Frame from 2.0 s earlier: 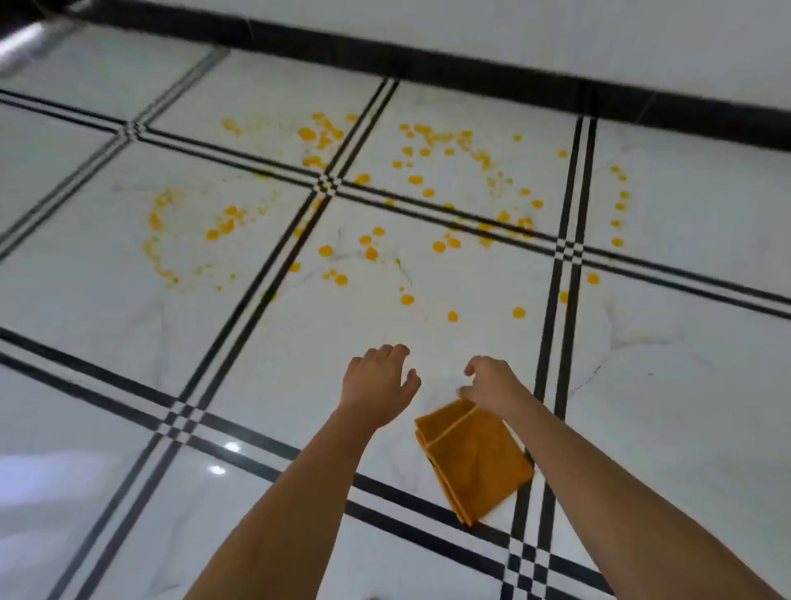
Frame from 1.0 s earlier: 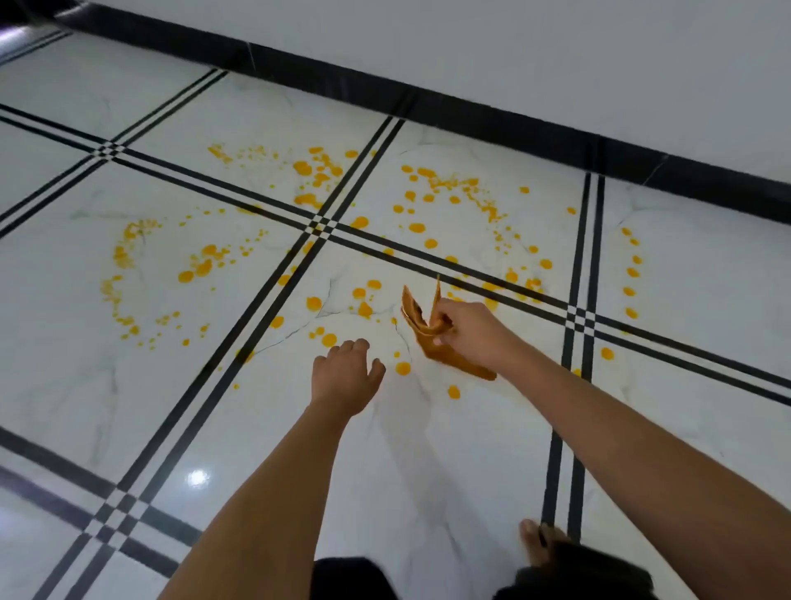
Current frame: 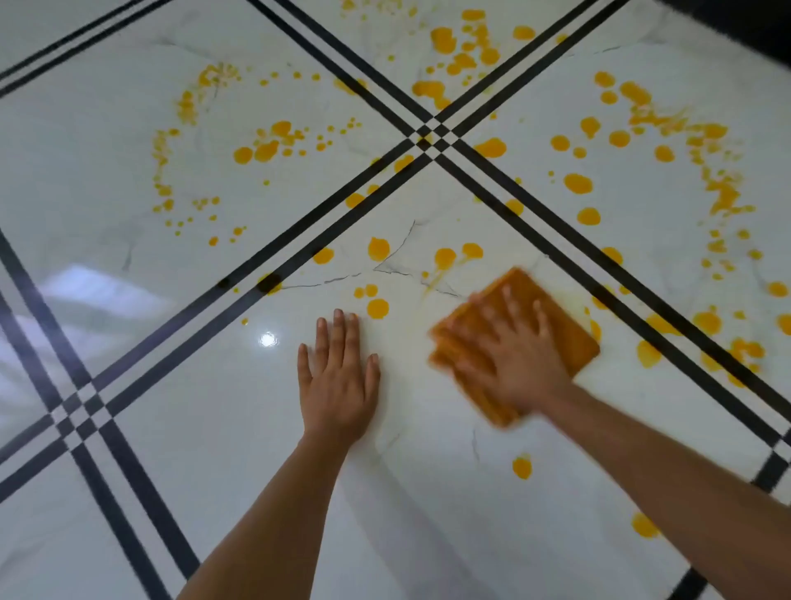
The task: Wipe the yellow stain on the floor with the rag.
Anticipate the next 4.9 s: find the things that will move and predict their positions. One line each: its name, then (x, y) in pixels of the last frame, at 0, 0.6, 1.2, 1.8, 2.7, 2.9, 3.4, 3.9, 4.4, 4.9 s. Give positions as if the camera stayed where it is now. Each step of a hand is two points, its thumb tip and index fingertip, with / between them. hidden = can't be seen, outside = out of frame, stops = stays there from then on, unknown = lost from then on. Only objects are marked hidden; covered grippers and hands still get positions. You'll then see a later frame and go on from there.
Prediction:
orange folded rag: (514, 346) (370, 304) (256, 306) (316, 311) (542, 347) (590, 416) (653, 436) outside (776, 479) (778, 365)
left hand: (370, 356)/(344, 311) (271, 339)/(236, 304) (212, 369)/(171, 333) (234, 374)/(190, 331) (441, 369)/(422, 315) (469, 382)/(452, 329) (560, 401)/(546, 339) (632, 418)/(616, 354) (669, 409)/(645, 350) (596, 321)/(577, 273)
right hand: (458, 354)/(450, 313) (319, 326)/(305, 286) (209, 341)/(194, 304) (261, 328)/(261, 287) (486, 335)/(503, 299) (527, 402)/(540, 355) (594, 409)/(611, 366) (728, 432)/(749, 392) (720, 446)/(712, 398) (726, 326)/(738, 296)

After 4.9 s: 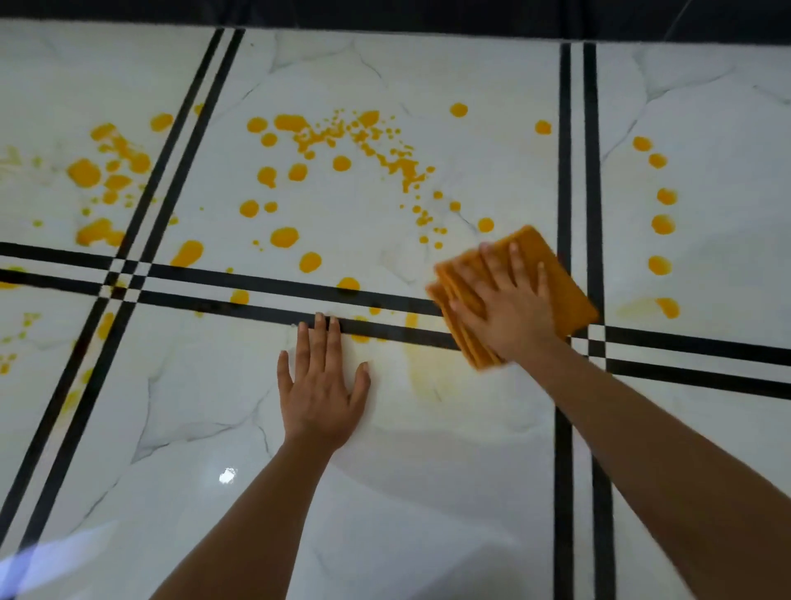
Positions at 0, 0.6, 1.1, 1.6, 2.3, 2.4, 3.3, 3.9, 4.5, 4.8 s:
orange folded rag: (513, 297) (427, 308) (409, 288) (496, 269) (666, 280) (643, 229) (536, 131) (577, 142) (667, 223) (607, 173)
left hand: (361, 362)/(330, 321) (323, 361)/(296, 319) (332, 315)/(312, 279) (545, 279)/(516, 226) (717, 306)/(702, 252) (690, 253)/(677, 199) (586, 133)/(550, 101) (628, 159)/(611, 114) (712, 261)/(714, 199) (658, 200)/(640, 145)
right hand: (456, 295)/(460, 253) (374, 320)/(371, 277) (380, 284)/(382, 243) (584, 237)/(583, 210) (743, 207)/(733, 187) (751, 200)/(740, 182) (697, 164)/(669, 147) (733, 181)/(727, 169) outside (727, 196)/(726, 182)

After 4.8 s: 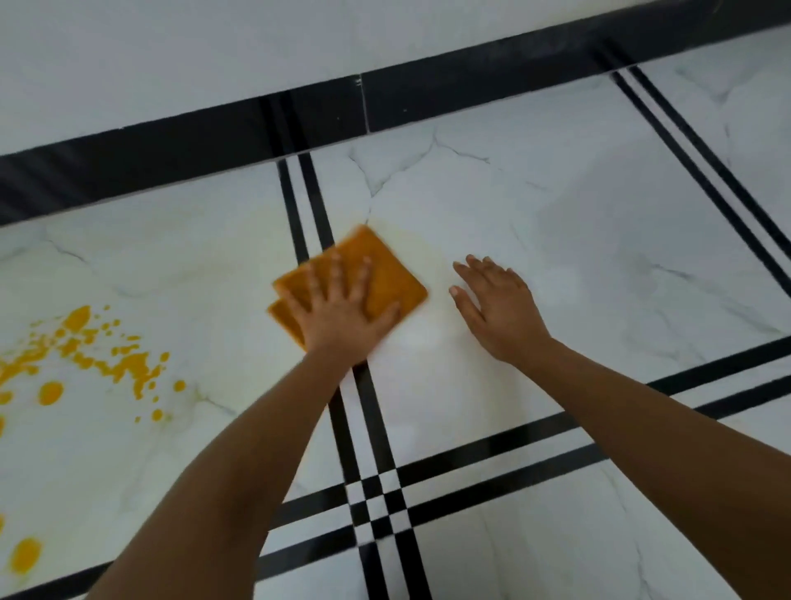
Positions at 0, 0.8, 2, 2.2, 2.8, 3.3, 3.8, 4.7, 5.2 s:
orange folded rag: (347, 294) (160, 369) (15, 323) outside outside outside outside outside outside
left hand: (402, 306)/(368, 254) (193, 382)/(173, 325) outside outside outside outside outside outside outside
right hand: (452, 289)/(455, 263) (192, 323)/(206, 295) outside outside outside outside outside outside outside

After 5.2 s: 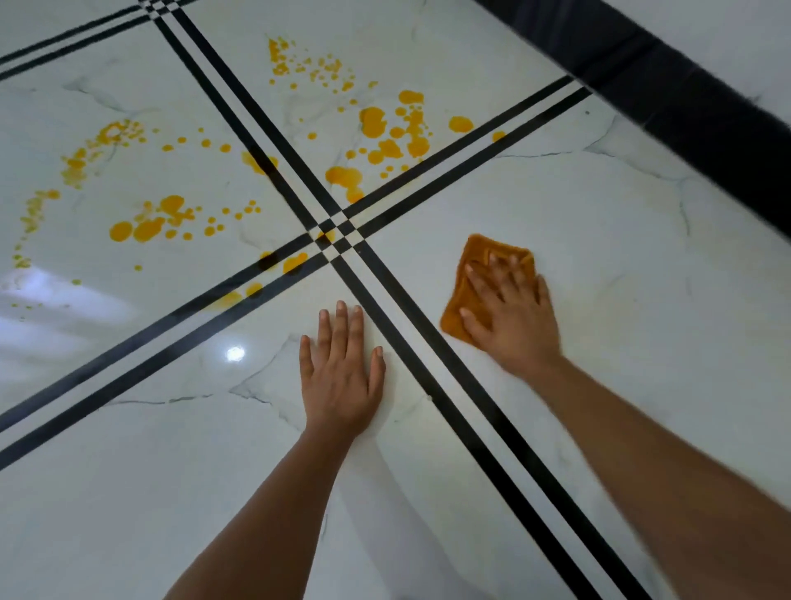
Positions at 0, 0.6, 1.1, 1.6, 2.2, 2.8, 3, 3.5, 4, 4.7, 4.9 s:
orange folded rag: (488, 291) (583, 304) (583, 346) (647, 262) (604, 193) (525, 238) (486, 269) (325, 402) (420, 466) (561, 534) outside
left hand: (376, 348)/(351, 304) (476, 337)/(454, 287) (502, 296)/(484, 253) (530, 275)/(513, 234) (513, 217)/(491, 181) (454, 292)/(423, 260) (405, 329)/(368, 299) (279, 413)/(249, 374) (296, 543)/(289, 465) (473, 531)/(448, 458) outside/(537, 509)
right hand: (465, 302)/(474, 265) (560, 311)/(569, 273) (578, 370)/(555, 321) (619, 264)/(637, 235) (578, 197)/(591, 166) (504, 262)/(497, 227) (473, 293)/(450, 252) (332, 438)/(292, 393) (387, 486)/(408, 420) (577, 497)/(576, 480) outside

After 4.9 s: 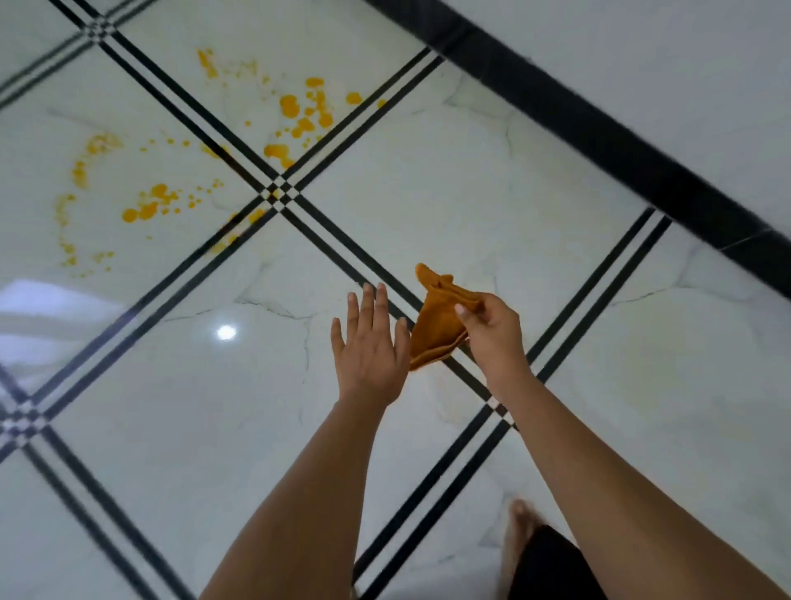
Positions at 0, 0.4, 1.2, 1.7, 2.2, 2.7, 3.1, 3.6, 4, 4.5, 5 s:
orange folded rag: (441, 318) hidden hidden hidden hidden outside (92, 74) (218, 78) (186, 60) (219, 77) (129, 141)

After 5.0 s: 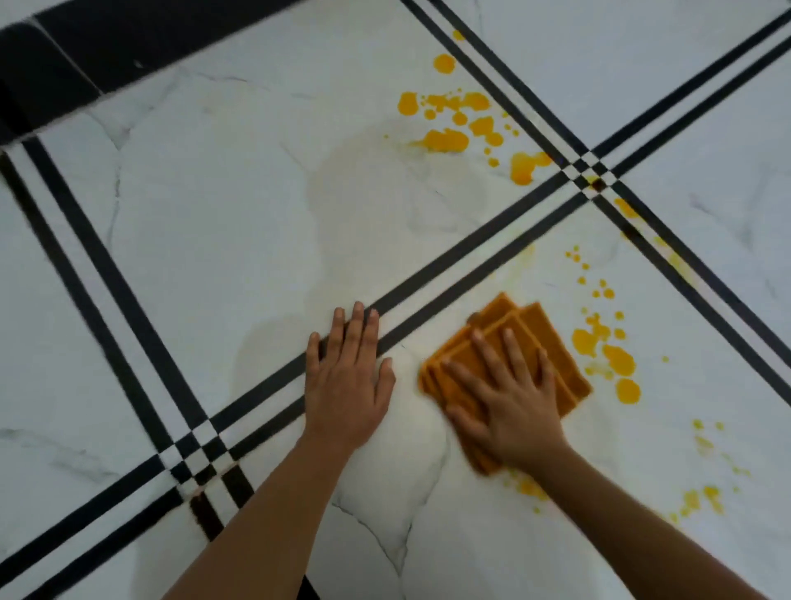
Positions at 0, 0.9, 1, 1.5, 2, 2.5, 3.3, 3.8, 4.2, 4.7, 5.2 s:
orange folded rag: (504, 380) (661, 535) (685, 542) (651, 386) (659, 344) (584, 222) (491, 128) (484, 58) (426, 60) (409, 59) (379, 58)
left hand: (383, 356)/(367, 315) (535, 415)/(519, 365) (537, 405)/(518, 356) (543, 363)/(523, 314) (505, 303)/(475, 260) (453, 239)/(434, 205) (382, 84)/(365, 50) (384, 56)/(375, 24) (360, 51)/(347, 26) (355, 50)/(332, 32) (422, 44)/(388, 12)
right hand: (446, 405)/(442, 360) (600, 538)/(597, 475) (635, 553)/(663, 475) (609, 357)/(627, 322) (619, 333)/(615, 293) (543, 196)/(557, 170) (453, 113)/(457, 88) (448, 34)/(464, 18) (389, 57)/(389, 35) (392, 45)/(399, 26) (480, 60)/(485, 43)

